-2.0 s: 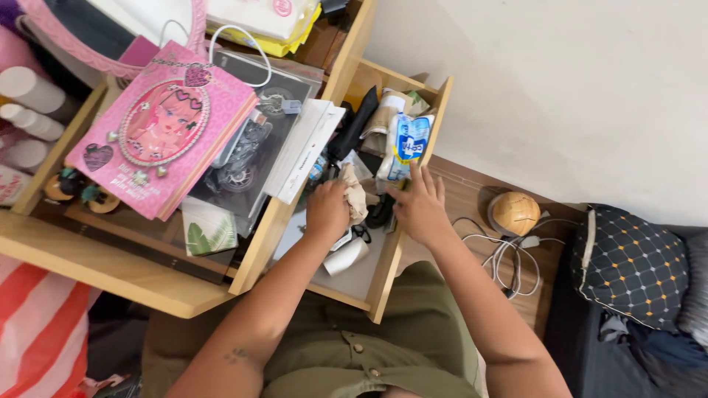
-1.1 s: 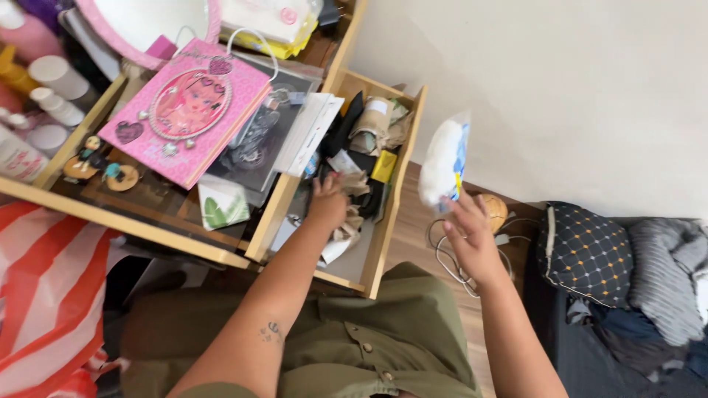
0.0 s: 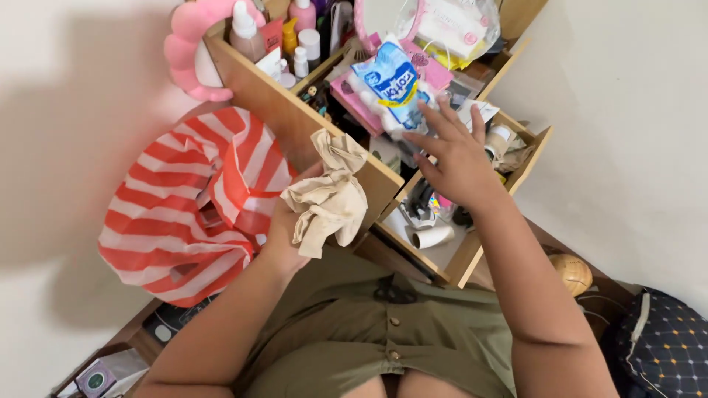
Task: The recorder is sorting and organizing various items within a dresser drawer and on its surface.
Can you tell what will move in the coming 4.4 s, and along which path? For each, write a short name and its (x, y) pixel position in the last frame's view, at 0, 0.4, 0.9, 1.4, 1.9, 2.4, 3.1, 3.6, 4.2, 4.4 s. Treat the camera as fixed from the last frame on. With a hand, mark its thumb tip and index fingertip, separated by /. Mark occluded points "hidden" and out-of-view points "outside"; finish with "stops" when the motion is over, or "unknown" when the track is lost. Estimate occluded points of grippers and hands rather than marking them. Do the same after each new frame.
blue and white bag of cotton balls: (389, 86) (408, 79) stops
large crumpled beige tissue: (327, 197) (328, 195) (357, 206) (400, 232) (383, 222) (355, 199) (368, 194) (381, 191) (373, 85) (249, 180)
black looped hair claw clip: (394, 292) (394, 292) (400, 293) (405, 283) (475, 228) (470, 131) (452, 119) stops
left hand: (326, 194)/(335, 161) (331, 199)/(341, 169) (360, 215)/(364, 177) (398, 240)/(400, 212) (386, 229)/(392, 212) (363, 213)/(374, 180) (357, 193)/(354, 160) (392, 206)/(381, 153) (344, 106)/(363, 73) (255, 189)/(258, 166)
right hand: (422, 162)/(408, 140) (456, 208)/(449, 185) (405, 299)/(403, 287) (418, 287)/(410, 281) (486, 234)/(476, 223) (483, 136)/(472, 128) (384, 197)/(380, 167) (405, 195)/(409, 180) (505, 205)/(509, 195) (394, 229)/(403, 179)

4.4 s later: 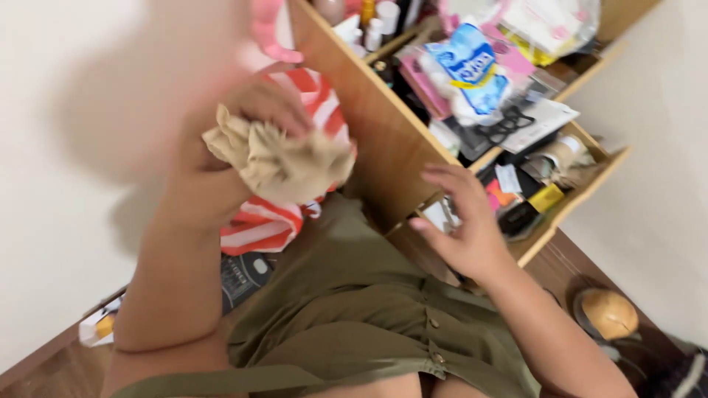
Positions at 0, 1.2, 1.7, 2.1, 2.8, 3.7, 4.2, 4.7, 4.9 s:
large crumpled beige tissue: (282, 158) (250, 134) stops
black handheld device: (456, 178) (456, 178) (456, 178) (446, 189) (427, 213) (499, 198) (663, 52) (536, 31) (539, 18)
teal-topped pack of colorful makeup sponges: (498, 196) (498, 196) (498, 196) (498, 196) (454, 191) (550, 208) outside (521, 55) (526, 48)
left hand: (288, 166)/(293, 145) (381, 252)/(377, 237) (449, 211)/(447, 190) (439, 201)/(428, 200) (433, 227)/(424, 225) (503, 223)/(499, 202) (595, 103)/(643, 26) (502, 29)/(526, 24) (498, 31)/outside
right hand: (416, 221)/(430, 172) (556, 197)/(543, 171) (583, 260)/(571, 249) (532, 243)/(524, 231) (450, 195)/(482, 193) (523, 241)/(548, 229) (566, 208)/(581, 181) (580, 181)/(594, 152) (586, 195)/(599, 171)

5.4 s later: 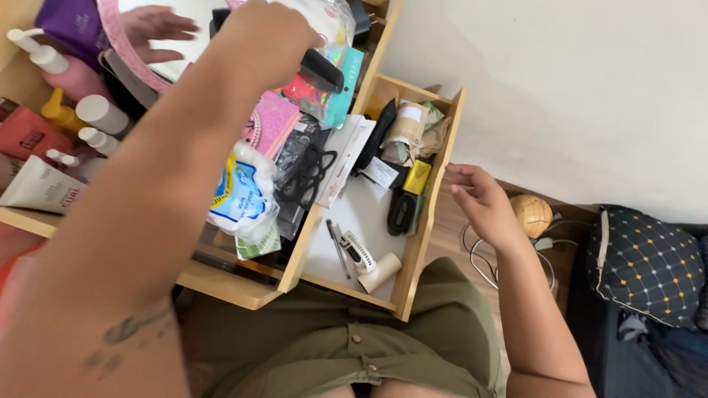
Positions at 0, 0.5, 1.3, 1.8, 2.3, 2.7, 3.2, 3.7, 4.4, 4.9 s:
beige fabric wrap with white label: (404, 132) (404, 132) (396, 143) (376, 194) (374, 194) (386, 207) (379, 281) (218, 238) (184, 198) (149, 211)
small beige paper scrap: hidden hidden hidden hidden hidden (413, 188) (450, 245) (438, 272) (334, 305) hidden
left hand: (291, 66)/(314, 50) (369, 279)/(374, 254) (362, 275)/(371, 262) (357, 286)/(363, 273) (342, 300)/(350, 288) (355, 291)/(351, 261) (373, 276)/(371, 262) (195, 238)/(178, 226) (160, 165)/(175, 161) outside
right hand: (454, 188)/(450, 168) (404, 206)/(390, 184) (398, 170)/(388, 154) (384, 219)/(374, 202) (395, 204)/(376, 182) (410, 203)/(399, 199) (430, 231)/(416, 235) (421, 272)/(420, 266) (338, 298)/(337, 301) outside/(133, 374)

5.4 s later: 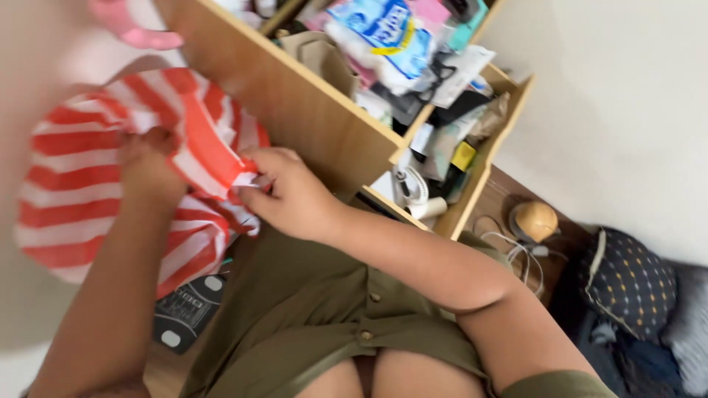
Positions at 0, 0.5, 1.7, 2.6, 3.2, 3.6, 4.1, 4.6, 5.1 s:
long teal and gray box: (447, 146) (447, 146) (418, 190) (457, 196) (431, 197) (424, 197) (446, 207) (456, 117) outside
rolled dark green belt: (463, 198) (463, 198) (454, 184) (485, 180) (456, 182) (446, 180) (475, 186) (516, 64) outside
crumpled beige tissue: (491, 116) (491, 116) (491, 116) (491, 116) (500, 143) (492, 138) (509, 173) (519, 138) (536, 8)
red and white striped plastic bag: (138, 177) (186, 166) stops
left hand: (199, 157)/(183, 131) (360, 288)/(357, 275) (429, 200)/(420, 191) (464, 213)/(472, 197) (438, 216)/(443, 203) (432, 215)/(435, 202) (451, 230)/(460, 208) (479, 173)/(479, 66) (461, 6)/outside
right hand: (243, 196)/(235, 170) (430, 239)/(426, 230) (445, 211)/(437, 189) (476, 200)/(474, 187) (493, 157)/(497, 140) (496, 147)/(495, 144) (519, 178)/(514, 160) (532, 151)/(540, 125) (505, 46)/(523, 1)

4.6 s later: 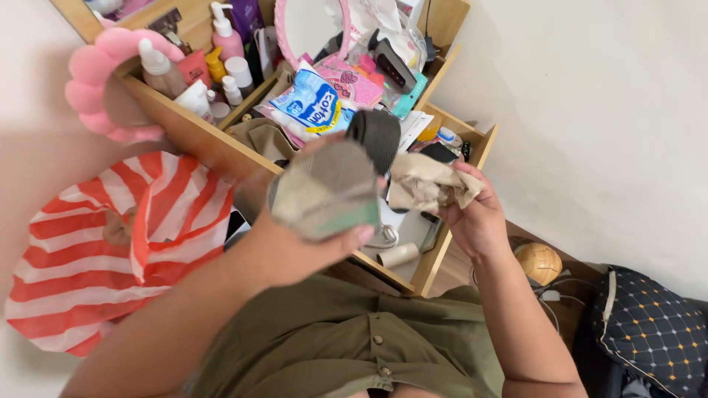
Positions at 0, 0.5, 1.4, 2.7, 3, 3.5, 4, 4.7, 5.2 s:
long teal and gray box: (326, 193) (393, 69) (364, 78) (334, 83) stops
rolled dark green belt: (374, 138) (390, 26) (375, 53) stops
crumpled beige tissue: (429, 184) (424, 71) (370, 72) stops
small green and white packet: (431, 231) (431, 231) (431, 231) (441, 218) (414, 215) (373, 247) (380, 255) (375, 241) (380, 242)
small green and white packet: hidden hidden hidden hidden hidden hidden (432, 265) (398, 264) (394, 268)
left hand: (369, 234)/(347, 143) (359, 78)/(379, 62) (332, 89)/(348, 58) (395, 261)/(401, 235) (411, 226)/(413, 206) (369, 254)/(373, 238) (377, 263)/(380, 248) (384, 263)/(383, 238) (384, 266)/(383, 238)
right hand: (458, 187)/(458, 163) (418, 98)/(420, 62) (461, 161)/(455, 148) (434, 251)/(438, 200) (426, 248)/(427, 184) (422, 244)/(430, 229) (442, 273)/(429, 271) (401, 262)/(405, 255) (406, 259)/(414, 228)

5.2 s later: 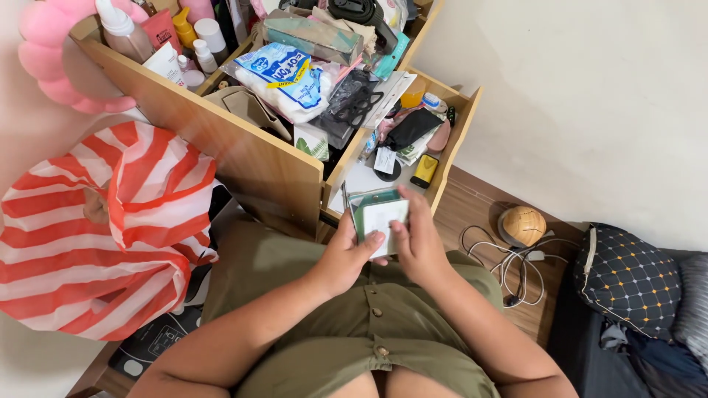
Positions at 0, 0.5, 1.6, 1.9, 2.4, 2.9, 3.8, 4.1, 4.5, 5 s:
small green and white packet: (370, 203) (348, 171) (344, 119) stops
small green and white packet: (384, 227) (362, 168) (333, 130) stops
black pouch with leaf-print packet: (414, 129) (414, 129) (414, 129) (420, 130) (434, 141) (464, 147) (497, 187) (492, 190) (489, 193) (486, 193)
clear bag of foil packets: hidden hidden (373, 150) (373, 150) (373, 150) (373, 150) (357, 163) (433, 146) outside outside
left hand: (375, 230)/(372, 203) (354, 202)/(356, 182) (414, 190)/(410, 165) (417, 179)/(415, 145) (420, 175)/(409, 151) (453, 194)/(436, 169) (375, 175)/(369, 163) (419, 185)/(423, 148) (363, 10)/outside (376, 58)/(397, 28)
right hand: (396, 221)/(403, 190) (382, 177)/(379, 153) (453, 211)/(453, 196) (460, 230)/(457, 215) (453, 190)/(447, 181) (456, 187)/(455, 178) (485, 214)/(465, 206) (484, 214)/(460, 206) (479, 215)/(459, 204) (472, 220)/(458, 200)

